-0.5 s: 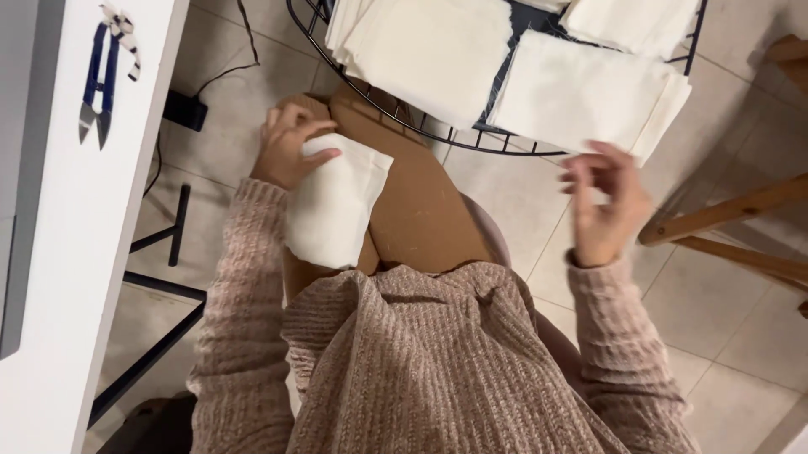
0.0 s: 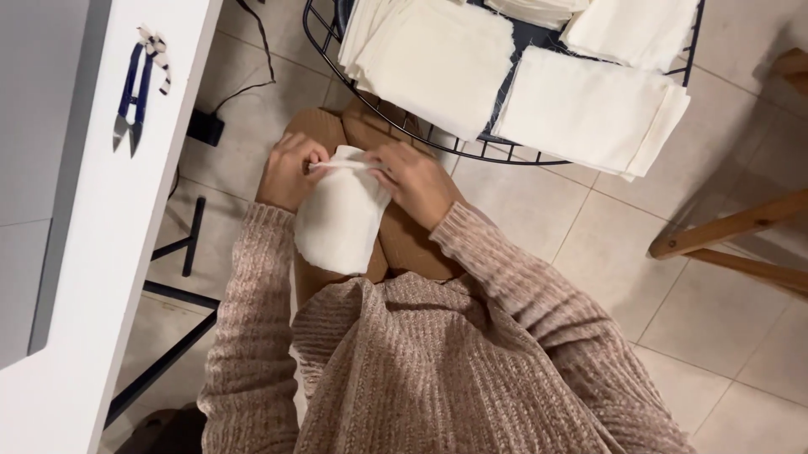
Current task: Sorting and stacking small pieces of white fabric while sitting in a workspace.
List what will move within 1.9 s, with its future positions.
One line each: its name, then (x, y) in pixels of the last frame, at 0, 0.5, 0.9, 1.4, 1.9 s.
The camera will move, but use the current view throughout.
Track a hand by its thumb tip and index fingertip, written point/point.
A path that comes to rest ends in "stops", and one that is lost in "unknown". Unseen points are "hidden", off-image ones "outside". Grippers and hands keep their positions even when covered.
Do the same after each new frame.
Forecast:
white fabric piece: (341, 214) (407, 173) (584, 99) (597, 108) (597, 108)
white fabric piece: hidden (380, 171) (380, 171) (380, 171) (355, 223)
left hand: (331, 172)/(326, 157) (377, 197)/(371, 179) (524, 88)/(523, 55) (361, 131)/(363, 113) (361, 175)/(361, 168)
right hand: (369, 172)/(371, 158) (444, 146)/(444, 145) (644, 105)/(657, 91) (707, 136)/(729, 132) (369, 182)/(381, 162)

